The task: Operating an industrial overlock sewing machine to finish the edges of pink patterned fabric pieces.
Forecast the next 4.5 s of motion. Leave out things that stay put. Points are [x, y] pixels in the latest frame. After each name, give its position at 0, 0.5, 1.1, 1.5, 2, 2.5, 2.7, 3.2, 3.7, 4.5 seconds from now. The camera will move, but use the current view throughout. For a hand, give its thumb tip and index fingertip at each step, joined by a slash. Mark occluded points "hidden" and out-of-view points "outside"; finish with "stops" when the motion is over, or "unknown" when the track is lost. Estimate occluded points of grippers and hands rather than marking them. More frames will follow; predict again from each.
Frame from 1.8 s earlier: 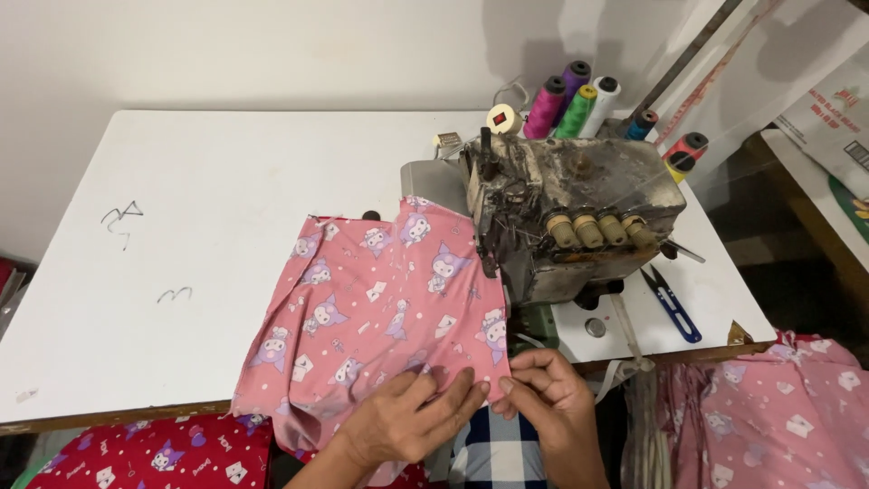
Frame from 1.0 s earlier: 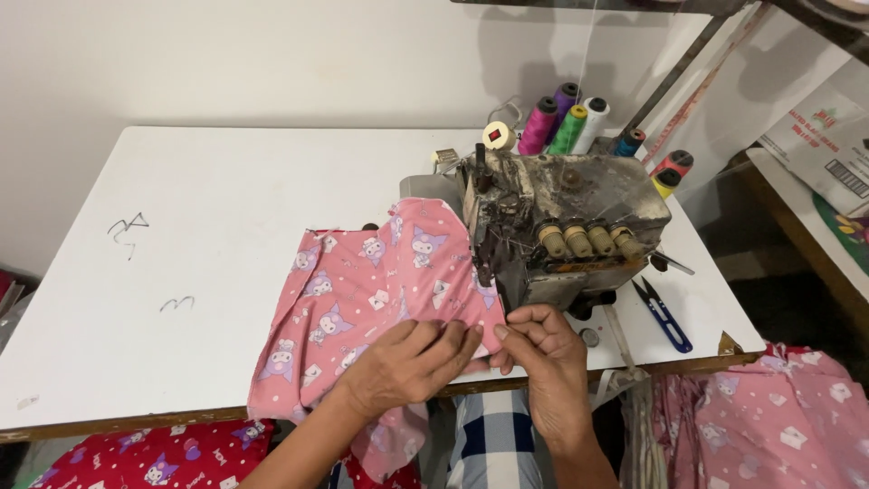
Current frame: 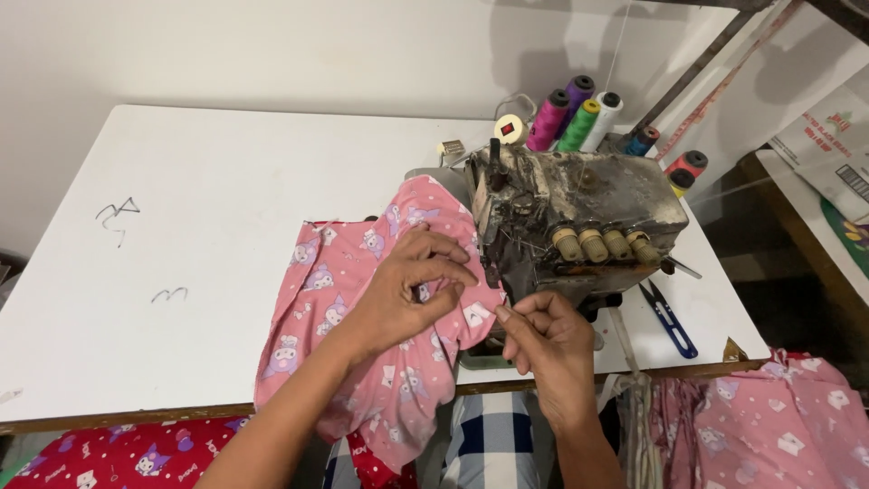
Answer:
pink and red cartoon-print fabric piece: [367, 319] [399, 340] [370, 370] [370, 384] [352, 409] [284, 356] [296, 386] [274, 385] [278, 479] [262, 386]
blue thread snips: [669, 321] [669, 321] [712, 337] [538, 337] [502, 328] [675, 340] [665, 334] [672, 351] stops
left hand: [457, 288]/[474, 285] [459, 263]/[459, 253] [398, 258]/[384, 269] [436, 289]/[429, 297] [412, 302]/[408, 313] [171, 116]/[160, 152] [263, 242]/[246, 215] [384, 455]/[385, 471] [282, 416]/[273, 420] [261, 381]/[279, 370]
right hand: [501, 312]/[514, 318] [639, 327]/[639, 324] [730, 351]/[715, 352] [530, 349]/[551, 327] [495, 342]/[508, 319] [686, 358]/[692, 332] [672, 347]/[679, 324] [585, 405]/[593, 387] [375, 435]/[385, 391] [337, 389]/[348, 379]

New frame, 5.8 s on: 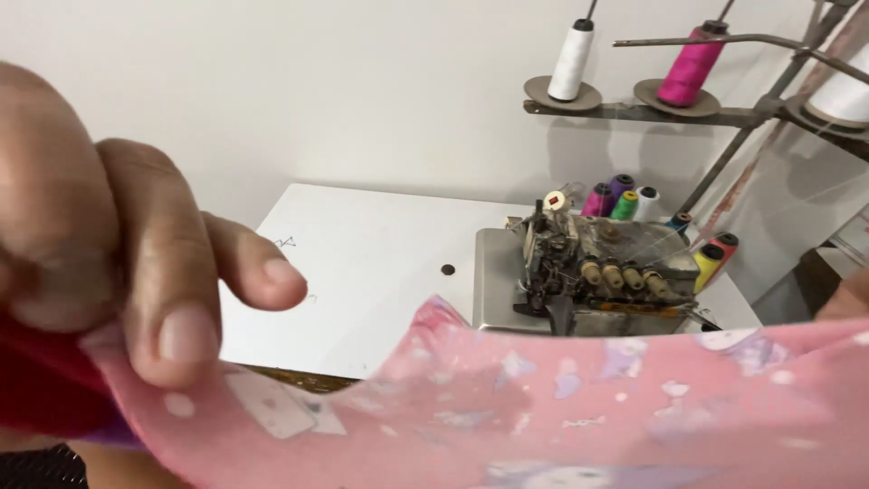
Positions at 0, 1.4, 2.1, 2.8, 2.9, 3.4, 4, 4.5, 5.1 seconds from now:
pink and red cartoon-print fabric piece: [502, 414] [405, 387] [419, 384] [413, 374] [412, 372] [417, 375] [437, 365] [459, 368] [482, 377]
right hand: outside [444, 325]/[446, 316] [465, 331]/[465, 316] [453, 364]/[465, 360] [457, 354]/[463, 356] [441, 365]/[438, 359] [471, 381]/[483, 380] [498, 366]/[506, 379] [530, 367]/[529, 338]

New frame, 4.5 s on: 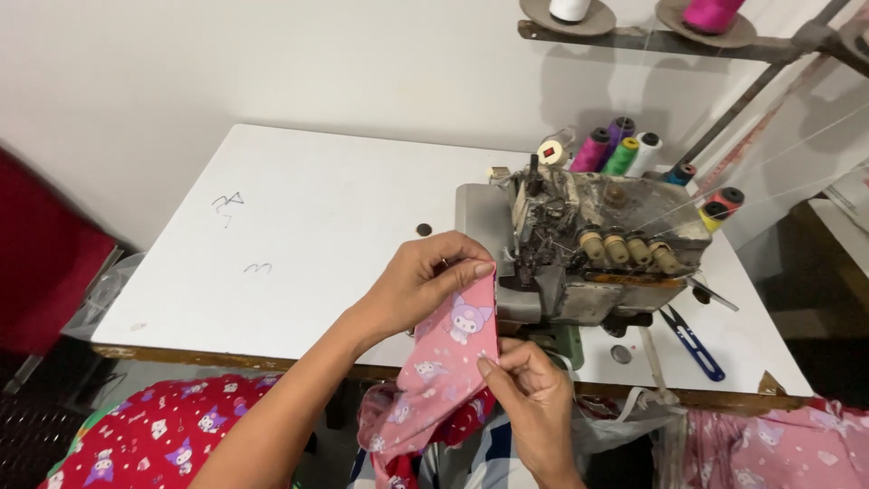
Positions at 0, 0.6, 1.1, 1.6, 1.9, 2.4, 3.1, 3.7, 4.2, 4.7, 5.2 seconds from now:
pink and red cartoon-print fabric piece: [437, 374] [464, 372] [483, 376] [484, 357] [482, 356] [492, 357] [487, 350] [468, 344] [463, 332] [465, 348] [470, 349]
left hand: [488, 270]/[493, 269] [529, 276]/[530, 271] [532, 295]/[525, 282] [521, 302]/[529, 279] [526, 288]/[525, 268] [531, 297]/[528, 274] [522, 289]/[522, 270] [512, 267]/[518, 253] [480, 395]/[467, 372] [465, 440]/[472, 418] [485, 446]/[496, 425]
right hand: [484, 362]/[494, 379] [519, 358]/[520, 322] [517, 355]/[536, 286] [525, 350]/[531, 275] [528, 335]/[551, 272] [534, 343]/[536, 280] [532, 341]/[548, 325] [526, 317]/[542, 324] [497, 367]/[504, 358] [492, 421]/[489, 414] [504, 424]/[499, 415]

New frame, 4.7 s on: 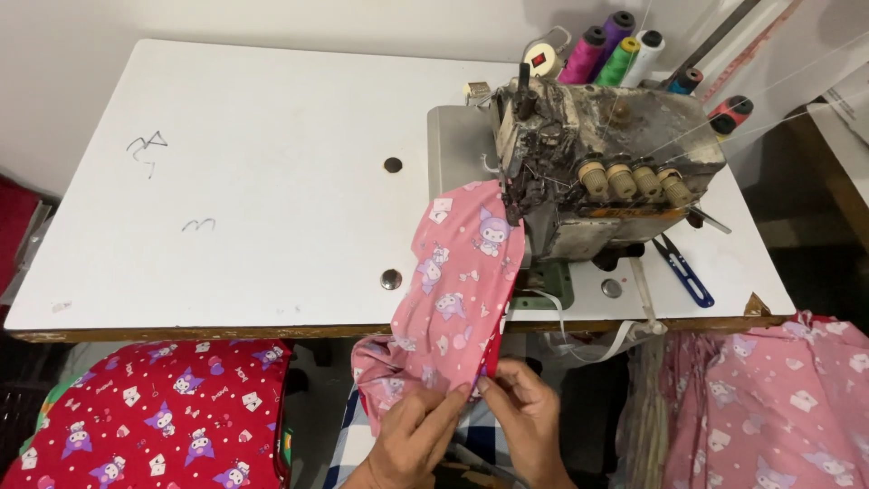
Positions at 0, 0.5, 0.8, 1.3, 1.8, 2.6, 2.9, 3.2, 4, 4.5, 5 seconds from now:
pink and red cartoon-print fabric piece: [448, 306] [453, 308] [457, 309] [472, 300] [469, 320] [452, 305] [448, 305] [449, 305] [447, 303] [449, 289] [447, 266]
left hand: [454, 407]/[460, 387] [476, 414]/[487, 394] [484, 413]/[496, 393] [404, 356]/[394, 341] [400, 338]/[432, 327] [359, 313]/[390, 305] [350, 312]/[383, 304] [355, 313]/[381, 306] [350, 310]/[376, 333] [348, 268]/[383, 278] [361, 205]/[387, 220]
right hand: [481, 381]/[478, 373] [495, 385]/[490, 376] [504, 385]/[493, 379] [530, 383]/[520, 387] [531, 386]/[519, 365] [509, 372]/[531, 363] [503, 372]/[521, 355] [501, 347]/[510, 334] [503, 378]/[499, 385] [509, 341]/[501, 346] [514, 292]/[509, 299]

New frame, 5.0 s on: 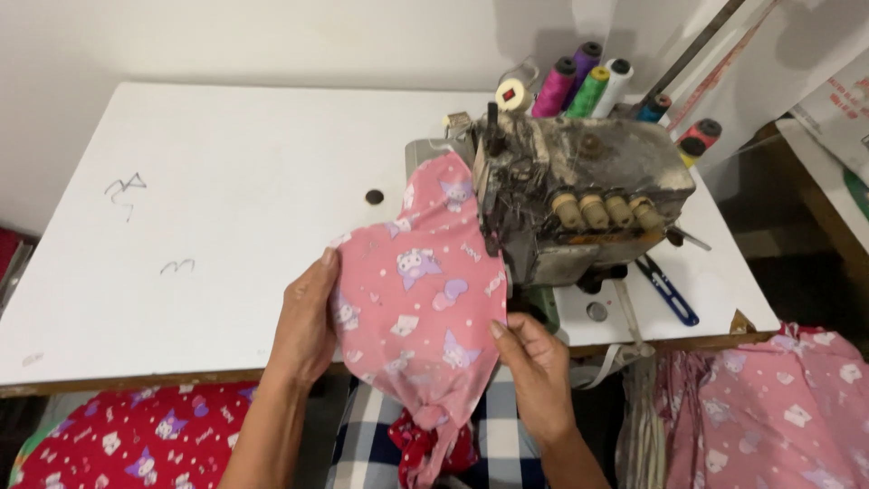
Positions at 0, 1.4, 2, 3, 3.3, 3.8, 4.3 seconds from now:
pink and red cartoon-print fabric piece: [424, 306] [438, 331] [438, 337] [438, 336] [435, 336] [434, 338] [448, 344]
left hand: [334, 250]/[362, 262] [409, 458]/[413, 463] [423, 479]/outside outside outside outside [416, 417]/[417, 387]
right hand: [494, 328]/[489, 336] [470, 453]/[480, 455] outside [467, 484]/[472, 475] outside/[473, 483] [479, 485]/outside outside

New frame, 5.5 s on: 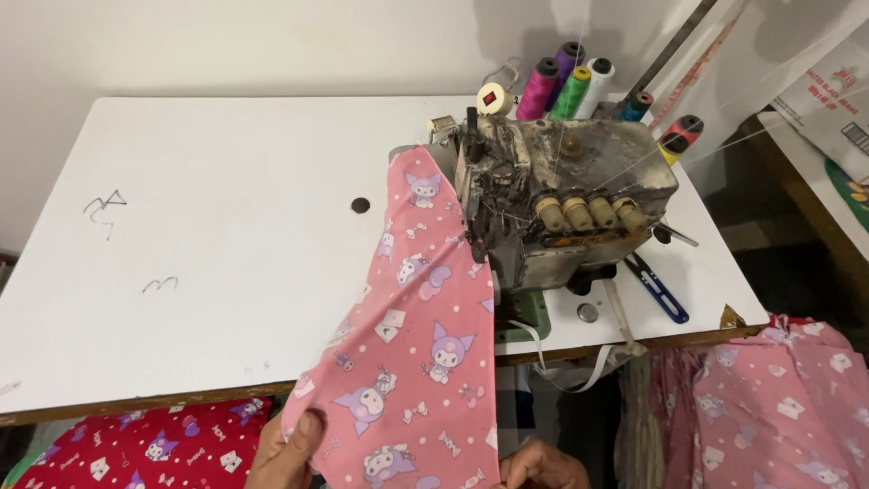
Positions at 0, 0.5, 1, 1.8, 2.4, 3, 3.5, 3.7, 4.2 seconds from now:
pink and red cartoon-print fabric piece: [414, 346] [405, 332] [399, 313] [409, 310] [410, 313] [407, 319] [406, 323] stops
left hand: [312, 412]/[337, 374] [312, 354]/[339, 352] [313, 272]/[343, 261] [445, 391]/[449, 355] [461, 369]/[463, 349] [456, 367]/[462, 359] [445, 373]/[449, 374] [441, 410]/[439, 412] [464, 416]/[459, 416]
right hand: outside/[513, 477] [493, 427]/[512, 429] [497, 356]/[506, 355] [491, 388]/[484, 380] [520, 388]/[516, 394] [507, 408]/[519, 404] [519, 398]/[494, 363] [497, 417]/[504, 381] [474, 418]/[471, 405]

